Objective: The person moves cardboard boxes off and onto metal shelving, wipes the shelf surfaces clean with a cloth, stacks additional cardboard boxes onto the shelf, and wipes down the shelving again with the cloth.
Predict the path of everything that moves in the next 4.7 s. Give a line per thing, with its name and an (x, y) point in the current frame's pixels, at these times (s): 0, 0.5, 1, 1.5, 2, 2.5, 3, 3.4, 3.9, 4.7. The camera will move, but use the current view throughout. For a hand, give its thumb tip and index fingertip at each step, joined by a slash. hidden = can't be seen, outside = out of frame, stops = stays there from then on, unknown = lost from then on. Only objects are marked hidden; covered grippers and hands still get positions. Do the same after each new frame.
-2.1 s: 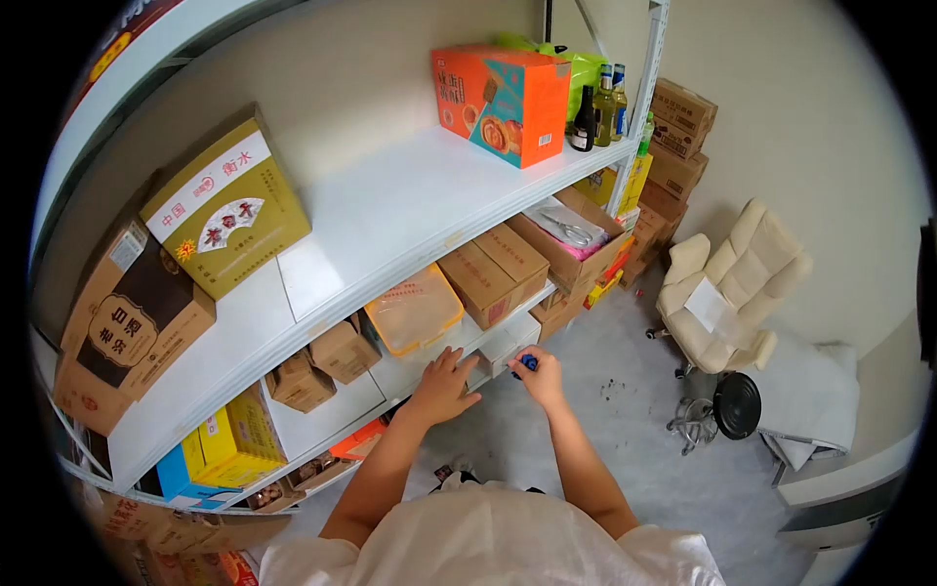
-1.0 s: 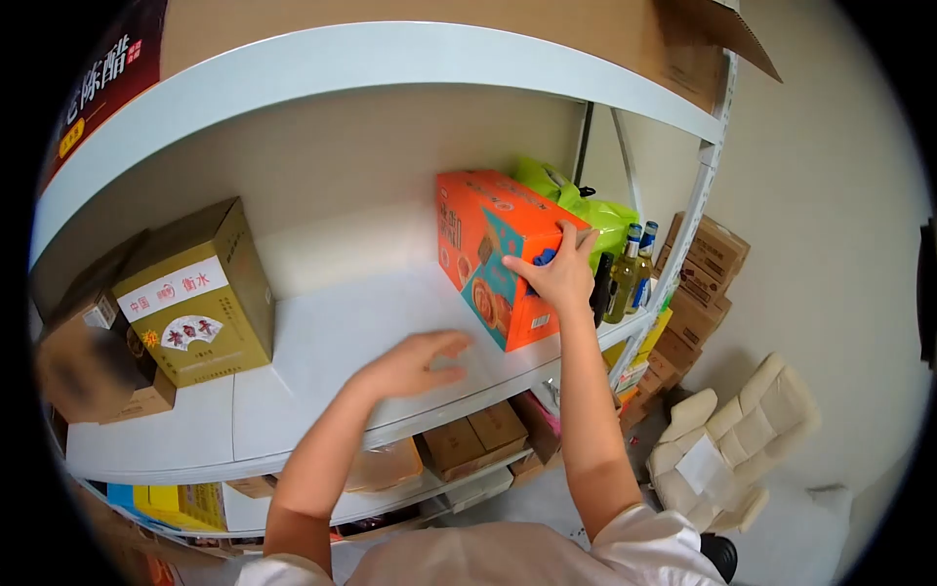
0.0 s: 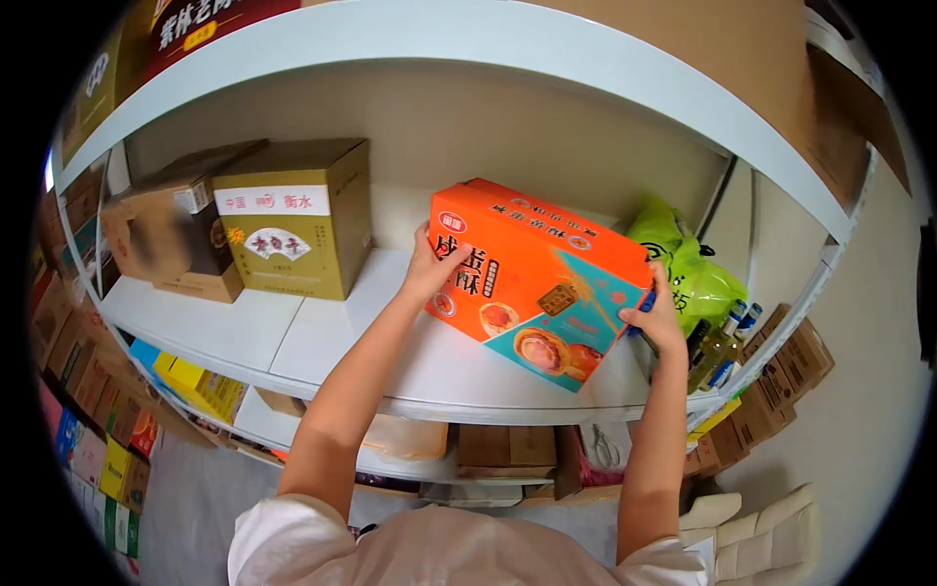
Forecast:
orange and teal snack box: (539, 284) (507, 300) (371, 328) (161, 441) (236, 462) (247, 423) (233, 407) (216, 388) (226, 368) (235, 368)
blue cloth: (643, 308) hidden hidden hidden hidden hidden hidden (175, 411) (188, 407) (209, 401)
left hand: (465, 242)/(432, 222) (409, 315)/(373, 287) (220, 402)/(176, 371) (94, 471)/(96, 465) (175, 446)/(176, 447) (198, 392)/(196, 390) (204, 399)/(204, 375) (189, 387)/(189, 367) (189, 377)/(197, 363) (205, 372)/(211, 355)
right hand: (618, 314)/(638, 270) (617, 327)/(629, 275) (542, 362)/(544, 285) (159, 484)/(150, 407) (237, 488)/(233, 440) (239, 463)/(245, 423) (202, 439)/(215, 417) (172, 406)/(189, 400) (193, 381)/(207, 370) (207, 392)/(224, 391)

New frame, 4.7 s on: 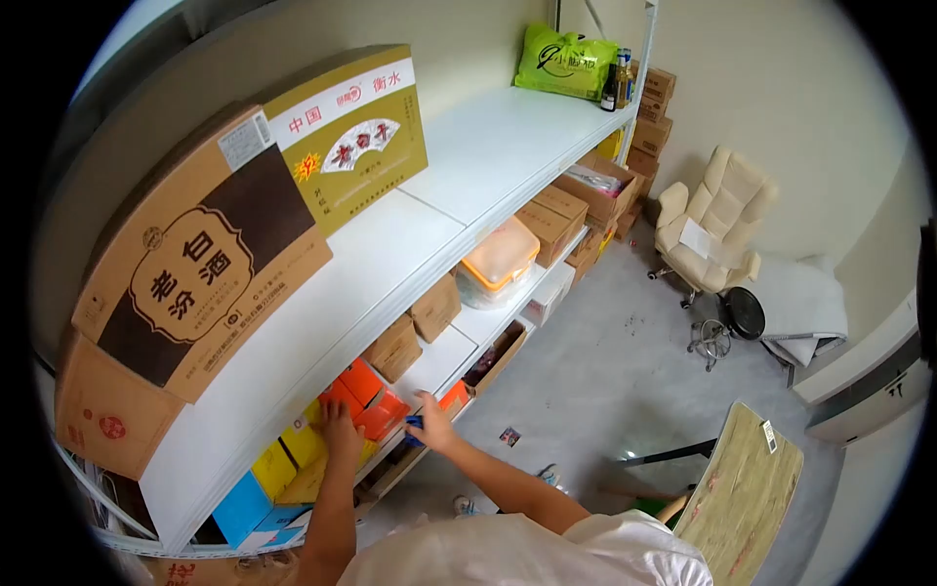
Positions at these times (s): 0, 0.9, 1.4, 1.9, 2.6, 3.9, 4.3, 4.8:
orange and teal snack box: (363, 400) (376, 415) stops
blue cloth: (414, 426) (515, 196) (432, 203) (569, 135) (404, 202) (577, 115) (600, 108) (472, 144)
left hand: (362, 428)/(347, 404) (553, 331)/(536, 311) (458, 243)/(454, 231) (477, 192)/(469, 181) (449, 193)/(414, 173) (543, 151)/(530, 130) (550, 147)/(533, 127) (541, 161)/(525, 138)
right hand: (401, 425)/(416, 393) (523, 217)/(513, 196) (450, 214)/(435, 194) (577, 139)/(571, 129) (418, 218)/(397, 199) (584, 125)/(575, 114) (600, 115)/(601, 107) (483, 159)/(469, 143)

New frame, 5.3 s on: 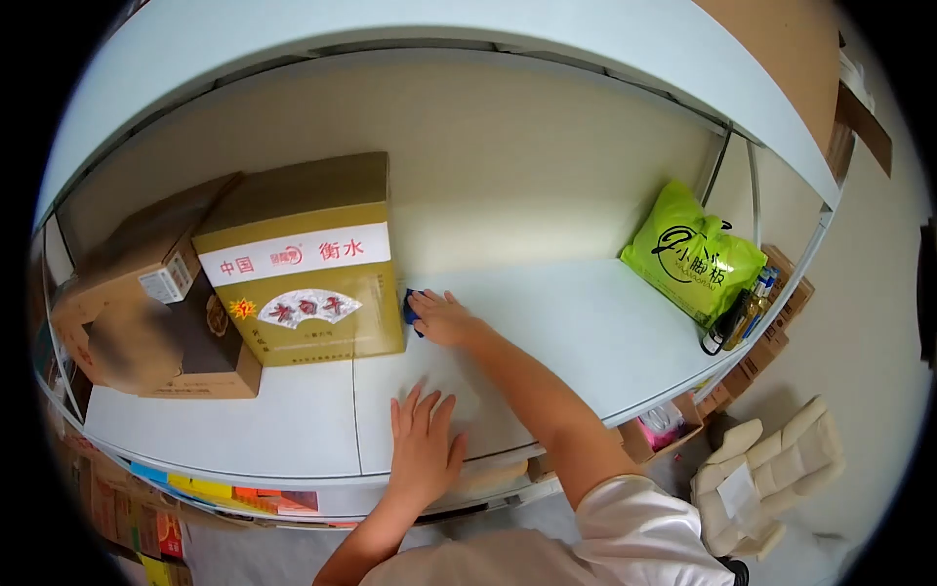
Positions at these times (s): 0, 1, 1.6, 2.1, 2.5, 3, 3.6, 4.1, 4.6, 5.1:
blue cloth: (411, 309) (627, 269) (670, 317) (682, 350) (616, 310) (451, 315) (608, 321) (678, 355) (451, 386) (592, 373)
left hand: (464, 438)/(453, 401) (504, 410)/(477, 380) (488, 426)/(473, 394) (476, 438)/(468, 403) (483, 441)/(465, 404) (497, 442)/(475, 401) unknown
right hand: (415, 325)/(412, 298) (632, 273)/(641, 262) (670, 323)/(688, 315) (675, 360)/(697, 352) (614, 322)/(622, 304) (467, 335)/(451, 319) (617, 336)/(617, 318) (675, 366)/(681, 354) (442, 433)/(442, 399) (623, 403)/(622, 379)

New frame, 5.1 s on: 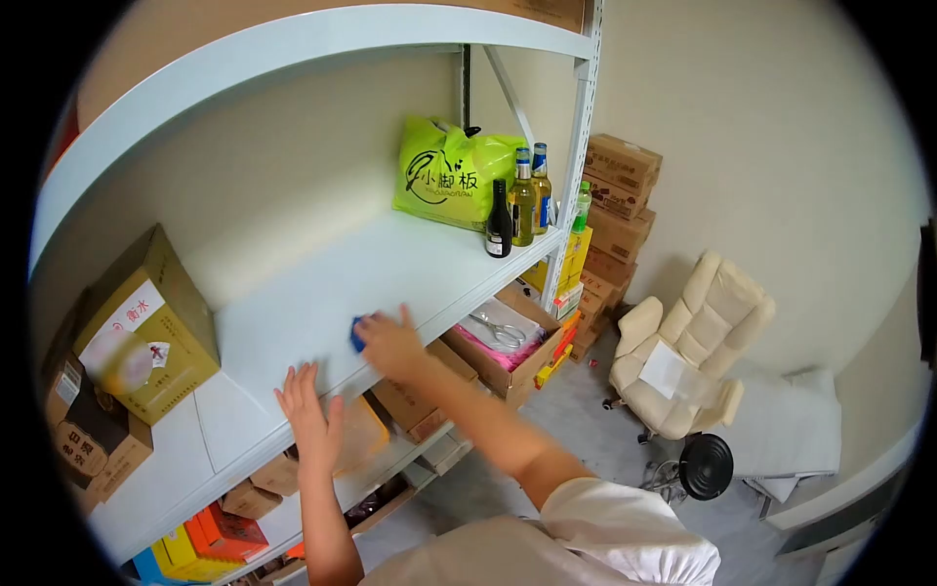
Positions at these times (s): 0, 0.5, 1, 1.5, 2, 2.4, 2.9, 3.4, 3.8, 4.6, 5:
blue cloth: (359, 333) (462, 272) (474, 249) (477, 256) stops
left hand: (335, 400)/(314, 366) (475, 363)/(450, 336) (527, 309)/(513, 278) (626, 317)/(622, 298) (707, 309)/(704, 299) (707, 303)/(704, 298) (692, 254)/(690, 253) (682, 208)/(680, 208) (634, 161)/(633, 163) (596, 145)/(592, 150) (593, 148)/(586, 155)
right hand: (369, 350)/(362, 328) (478, 275)/(478, 267) (502, 253)/(497, 248) (649, 339)/(646, 340) (711, 317)/(708, 319) (720, 308)/(718, 311) (695, 261)/(693, 264) (691, 233)/(689, 236) (684, 210)/(681, 213) (674, 159)/(671, 167) (674, 164)/(663, 165)

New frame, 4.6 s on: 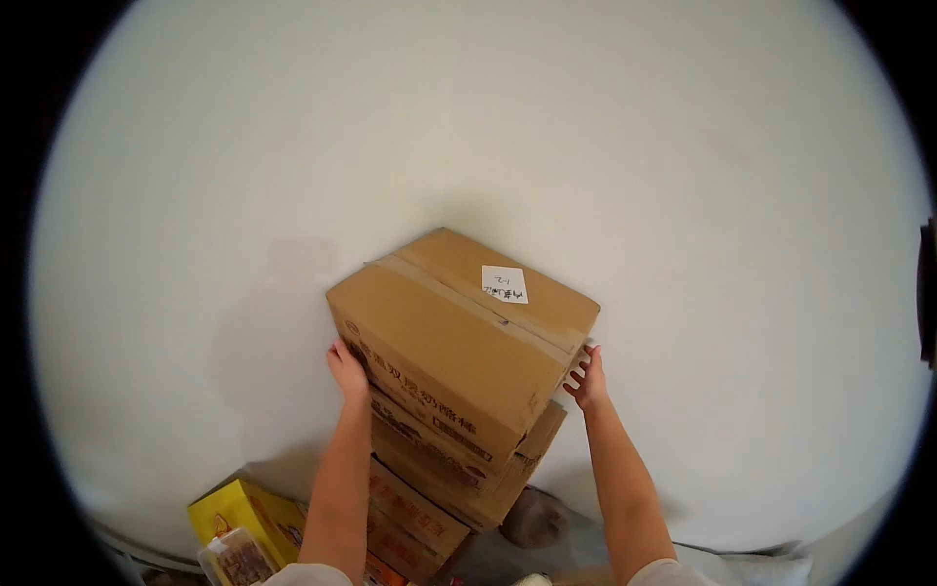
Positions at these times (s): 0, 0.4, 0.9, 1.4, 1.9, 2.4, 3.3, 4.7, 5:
large cardboard box with white label: (463, 337) (463, 361) (471, 557) outside hidden hidden hidden hidden hidden
left hand: (335, 340)/(340, 342) (325, 353)/(327, 357) outside/(295, 570) unknown
right hand: (597, 343)/(586, 348) (595, 356)/(562, 349) (648, 579)/(617, 559) unknown

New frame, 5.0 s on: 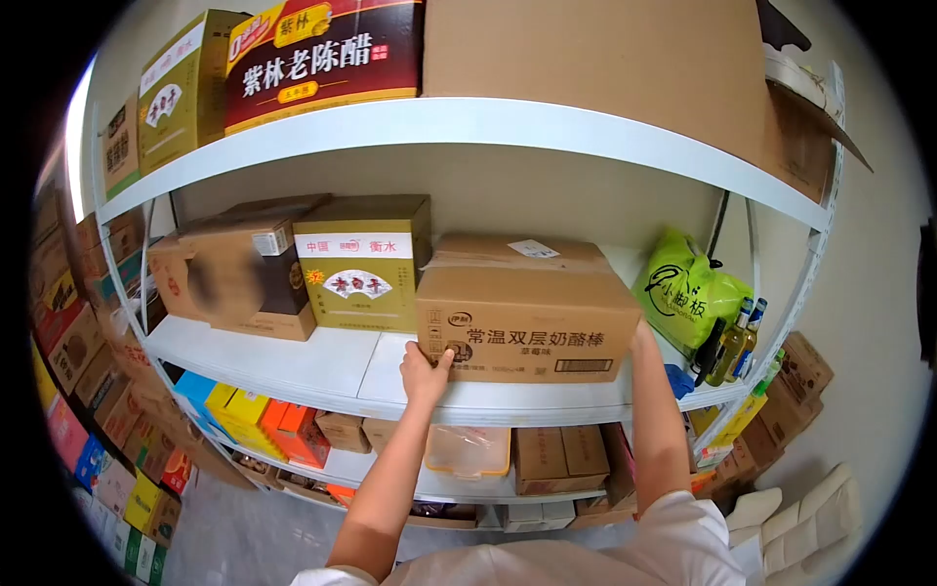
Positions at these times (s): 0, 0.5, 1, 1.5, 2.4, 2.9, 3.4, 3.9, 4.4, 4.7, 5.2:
large cardboard box with white label: (527, 311) (505, 293) (506, 283) (506, 283) (506, 283) hidden hidden hidden hidden hidden hidden
small cardboard box with purple stripe: (804, 366) (804, 366) (804, 366) (804, 366) (804, 366) (804, 366) (804, 366) (799, 349) (797, 342) (787, 355) (801, 390)
left hand: (452, 355)/(424, 350) (441, 332)/(415, 318) (534, 387)/(508, 357) (694, 466)/(699, 456) (800, 419)/(798, 419) (814, 380)/(810, 382) (803, 345)/(801, 346) (779, 324)/(771, 329) (781, 305)/(777, 314) (764, 319)/(764, 333) (785, 357)/(786, 369)
right hand: (610, 291)/(593, 293) (604, 282)/(593, 281) (655, 407)/(643, 409) (738, 517)/(732, 518) (809, 478)/(805, 477) (811, 434)/(807, 434) (821, 384)/(818, 385) (820, 353)/(825, 360) (824, 351)/(820, 356) (822, 364)/(814, 362) (841, 401)/(832, 399)

